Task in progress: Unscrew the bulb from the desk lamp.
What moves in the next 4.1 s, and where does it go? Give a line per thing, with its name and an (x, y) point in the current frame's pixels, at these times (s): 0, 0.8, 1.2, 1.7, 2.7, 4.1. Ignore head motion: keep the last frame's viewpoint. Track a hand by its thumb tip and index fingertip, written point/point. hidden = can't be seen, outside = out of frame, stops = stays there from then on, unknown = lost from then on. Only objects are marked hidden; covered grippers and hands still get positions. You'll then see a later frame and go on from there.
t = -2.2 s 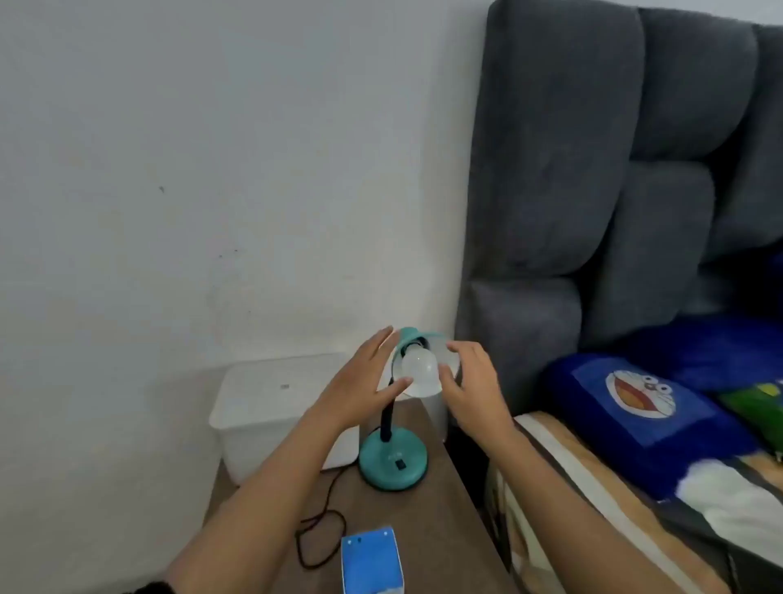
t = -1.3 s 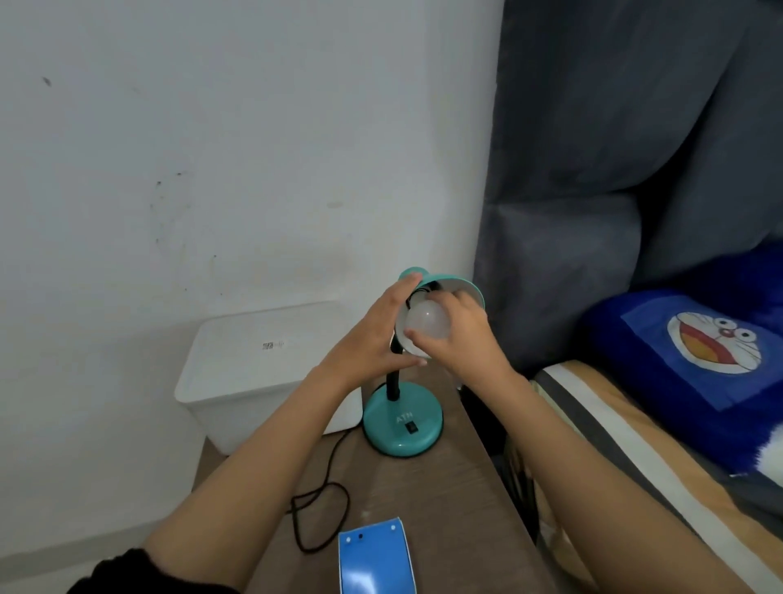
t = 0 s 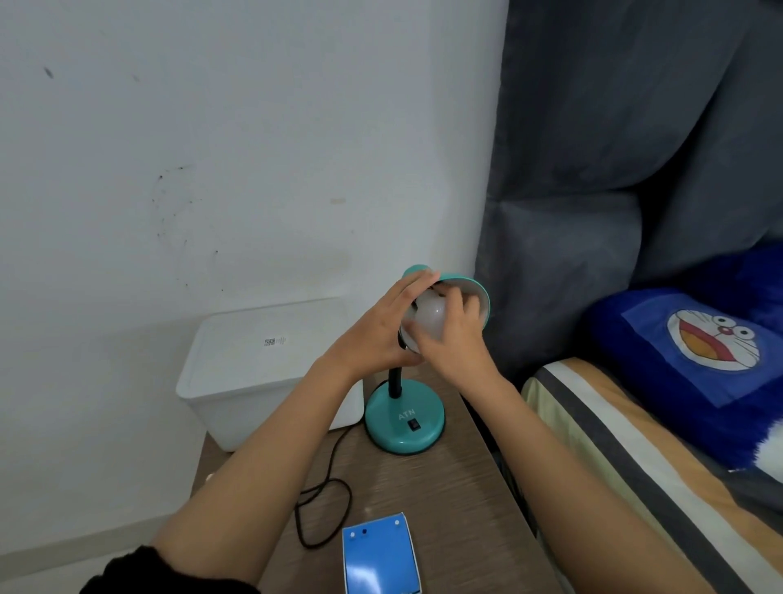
white light bulb: (428, 312) (433, 309) (437, 312) (431, 316) (432, 310) (455, 334)
right hand: (408, 318)/(435, 284) (417, 300)/(439, 283) (419, 318)/(441, 288) (436, 334)/(429, 297) (418, 314)/(441, 287) (440, 343)/(457, 304)

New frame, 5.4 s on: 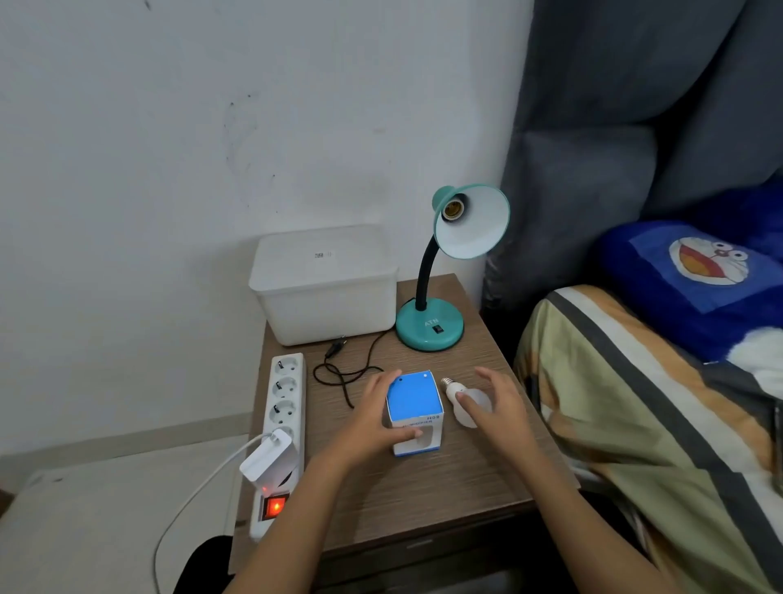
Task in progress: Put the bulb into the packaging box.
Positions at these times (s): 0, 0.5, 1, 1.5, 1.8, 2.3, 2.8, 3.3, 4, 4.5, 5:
white light bulb: (469, 404) (444, 426) stops
right hand: (457, 392)/(471, 365) (427, 417)/(423, 375) (424, 417)/(415, 369) (423, 414)/(416, 369) (423, 415)/(416, 369) (421, 418)/(413, 374) (423, 415)/(427, 374) (426, 407)/(431, 385) (425, 419)/(418, 374) (424, 418)/(414, 375) (423, 420)/(418, 380)

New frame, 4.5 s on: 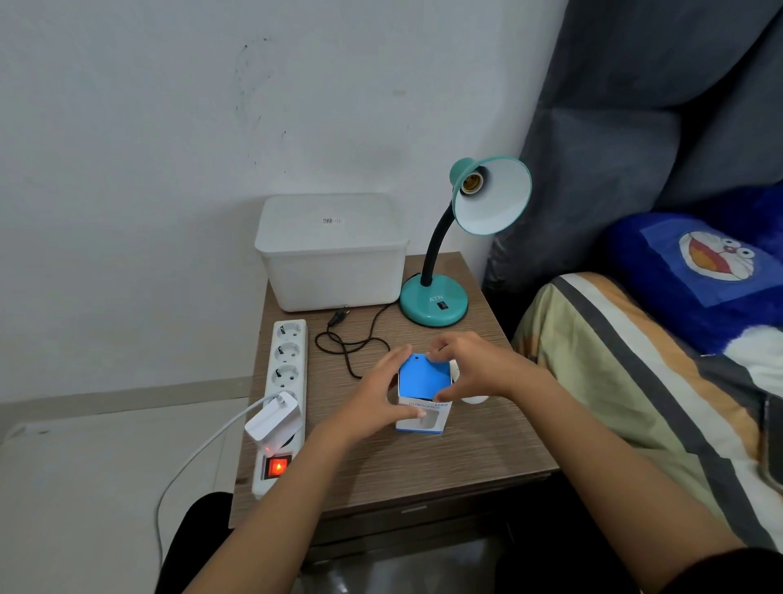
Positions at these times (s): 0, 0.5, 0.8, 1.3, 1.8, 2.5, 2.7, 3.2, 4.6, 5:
white light bulb: hidden hidden hidden (420, 378) (420, 378) (414, 374) (414, 374) (419, 371) (464, 379) (463, 364)
blue and white bulb box: (423, 392) (424, 393) (425, 392) (425, 394) (420, 389) (421, 395) (421, 395) (422, 395) (412, 381) (411, 379)
left hand: (427, 411)/(412, 343) (427, 413)/(412, 344) (425, 410)/(412, 344) (428, 411)/(404, 331) (426, 407)/(396, 333) (425, 408)/(399, 335) (425, 408)/(398, 335) (426, 407)/(401, 335) (413, 402)/(385, 333) (413, 401)/(384, 331)
right hand: (431, 390)/(422, 348) (429, 392)/(425, 353) (431, 391)/(429, 363) (433, 319)/(442, 343) (422, 365)/(429, 343) (409, 391)/(419, 362) (410, 392)/(417, 366) (415, 385)/(423, 355) (441, 384)/(463, 368) (444, 365)/(455, 362)

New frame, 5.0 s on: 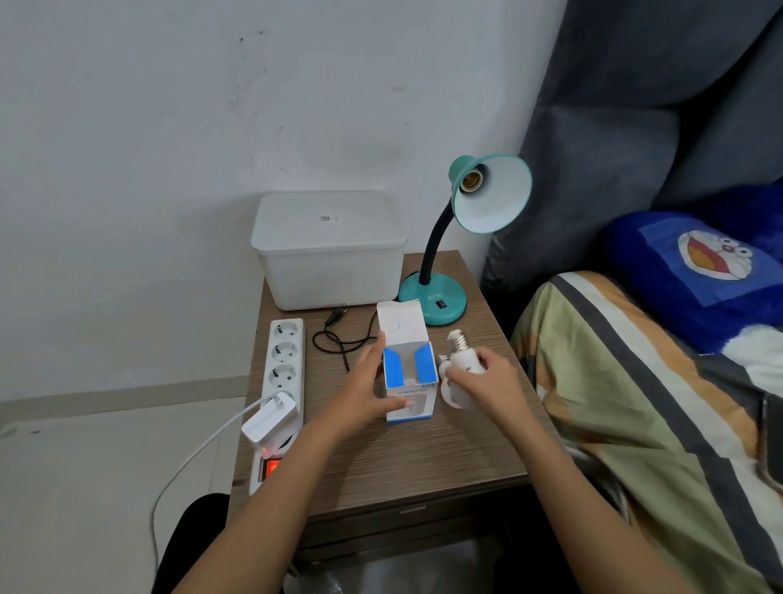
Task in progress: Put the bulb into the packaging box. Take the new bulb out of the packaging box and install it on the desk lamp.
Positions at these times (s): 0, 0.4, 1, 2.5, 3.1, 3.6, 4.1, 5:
white light bulb: (464, 364) (450, 330) (454, 357) (526, 255) (494, 183) (486, 183) (498, 181) (505, 170)
left hand: (412, 401)/(383, 330) (412, 403)/(389, 332) (412, 401)/(385, 338) (463, 246)/(460, 182) (476, 234)/(490, 151) (469, 232)/(489, 154) (475, 228)/(489, 153) (477, 224)/(489, 151)
right hand: (444, 365)/(455, 362) (434, 315)/(441, 314) (433, 360)/(433, 347) (498, 239)/(502, 248) (482, 186)/(478, 200) (469, 182)/(481, 194) (471, 199)/(499, 181) (490, 165)/(501, 175)

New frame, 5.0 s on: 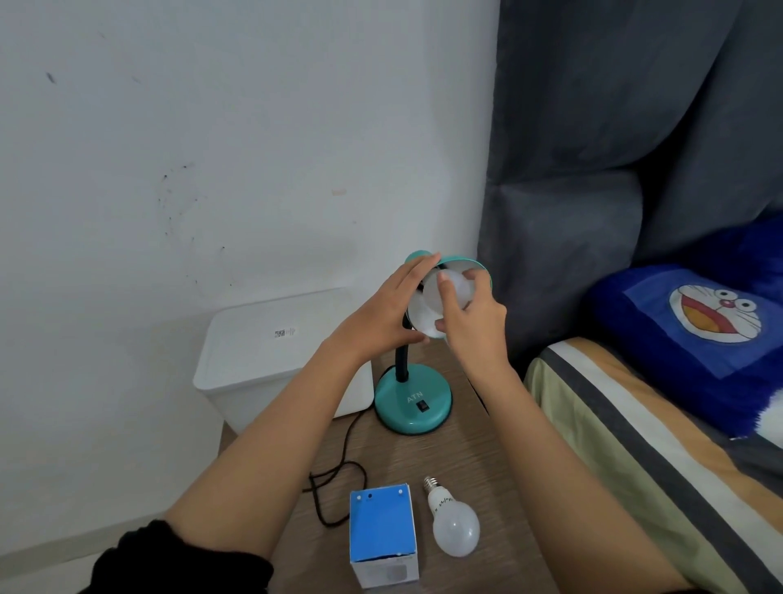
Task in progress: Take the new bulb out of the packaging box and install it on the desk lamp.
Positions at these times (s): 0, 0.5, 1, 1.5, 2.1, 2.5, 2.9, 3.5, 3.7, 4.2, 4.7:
right hand: (436, 274)/(453, 277) (444, 273)/(457, 284) (430, 293)/(459, 277) (445, 278)/(458, 280) (441, 279)/(460, 289) (440, 276)/(462, 268) (446, 278)/(454, 301) (432, 279)/(459, 273) (445, 274)/(446, 305) (425, 286)/(454, 266) (434, 281)/(454, 268)

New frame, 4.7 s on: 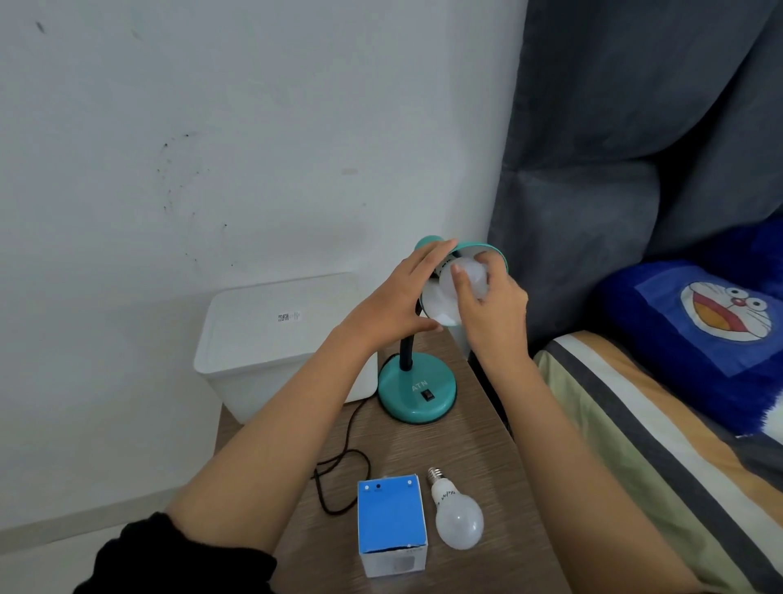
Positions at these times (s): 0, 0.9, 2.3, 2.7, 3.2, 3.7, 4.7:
left hand: (446, 324)/(451, 239) (447, 326)/(451, 241) (447, 324)/(453, 239) (448, 327)/(452, 239) (446, 325)/(455, 238) (453, 321)/(453, 239) (368, 306)/(358, 271)
right hand: (452, 268)/(472, 256) (435, 280)/(471, 258) (430, 282)/(468, 259) (438, 290)/(465, 253) (434, 282)/(468, 257) (438, 294)/(469, 256) (396, 290)/(408, 259)

